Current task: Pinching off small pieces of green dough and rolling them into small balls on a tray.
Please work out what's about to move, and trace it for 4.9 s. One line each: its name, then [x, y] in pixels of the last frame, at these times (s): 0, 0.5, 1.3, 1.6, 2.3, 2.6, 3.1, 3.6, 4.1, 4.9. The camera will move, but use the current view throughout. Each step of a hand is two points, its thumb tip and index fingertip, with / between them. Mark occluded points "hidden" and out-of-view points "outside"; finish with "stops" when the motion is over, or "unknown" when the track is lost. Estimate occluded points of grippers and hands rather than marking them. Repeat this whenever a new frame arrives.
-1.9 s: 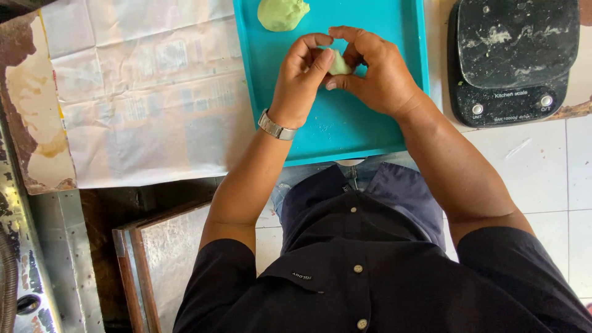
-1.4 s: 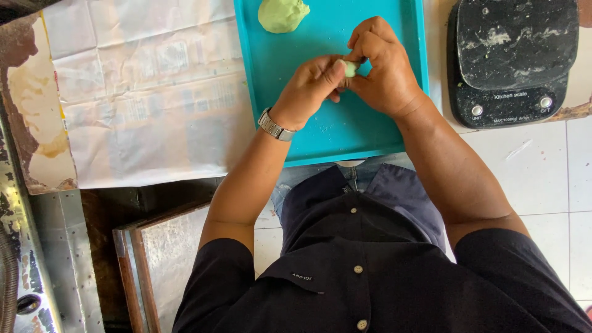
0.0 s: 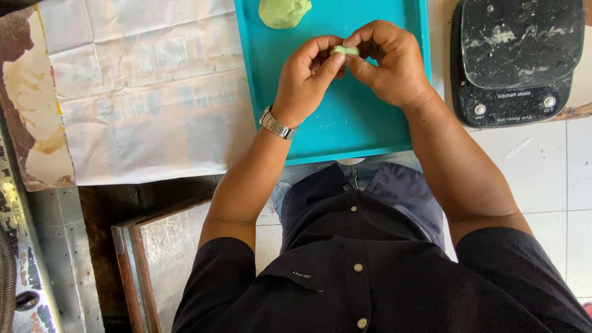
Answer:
small piece of green dough: [346, 51] [341, 46] [338, 48] [336, 58] [343, 53] [343, 45] [344, 43] [347, 52] [341, 49] [334, 67]
left hand: [342, 57]/[345, 45] [331, 48]/[331, 36] [335, 50]/[333, 32] [326, 47]/[335, 49] [332, 52]/[343, 38] [334, 54]/[339, 30] [332, 51]/[338, 32] [342, 57]/[342, 49] [337, 55]/[340, 42] [323, 40]/[331, 71]
right hand: [343, 57]/[347, 46] [355, 44]/[355, 28] [334, 63]/[340, 40] [335, 69]/[341, 51] [334, 74]/[350, 50] [344, 56]/[348, 33] [355, 49]/[352, 24] [350, 54]/[360, 41] [340, 61]/[350, 36] [329, 80]/[333, 46]

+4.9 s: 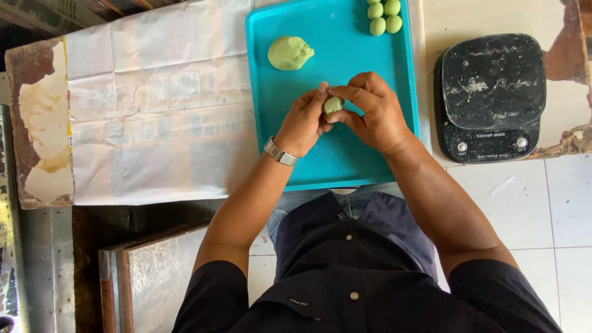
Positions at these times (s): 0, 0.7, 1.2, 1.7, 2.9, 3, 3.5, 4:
small piece of green dough: [333, 105] [339, 92] [343, 91] [338, 91] [341, 99] [339, 98] [340, 95] [345, 92]
left hand: [324, 83]/[331, 108] [335, 90]/[340, 83] [333, 91]/[337, 83] [341, 99]/[339, 80] [336, 97]/[343, 87] [333, 95]/[340, 87] [336, 97]/[336, 90] [339, 97]/[339, 88]
right hand: [329, 116]/[333, 88] [340, 99]/[343, 81] [347, 91]/[349, 85] [343, 100]/[349, 73] [335, 114]/[352, 97] [335, 117]/[349, 87] [342, 101]/[342, 84] [343, 100]/[345, 88]

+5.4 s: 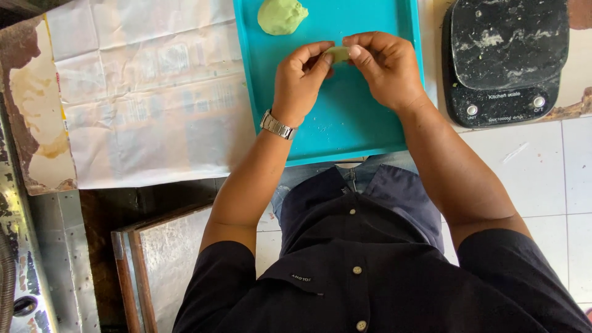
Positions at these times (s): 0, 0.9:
small piece of green dough: [339, 55] [330, 72]
right hand: [351, 53]/[349, 42] [334, 84]/[337, 48]

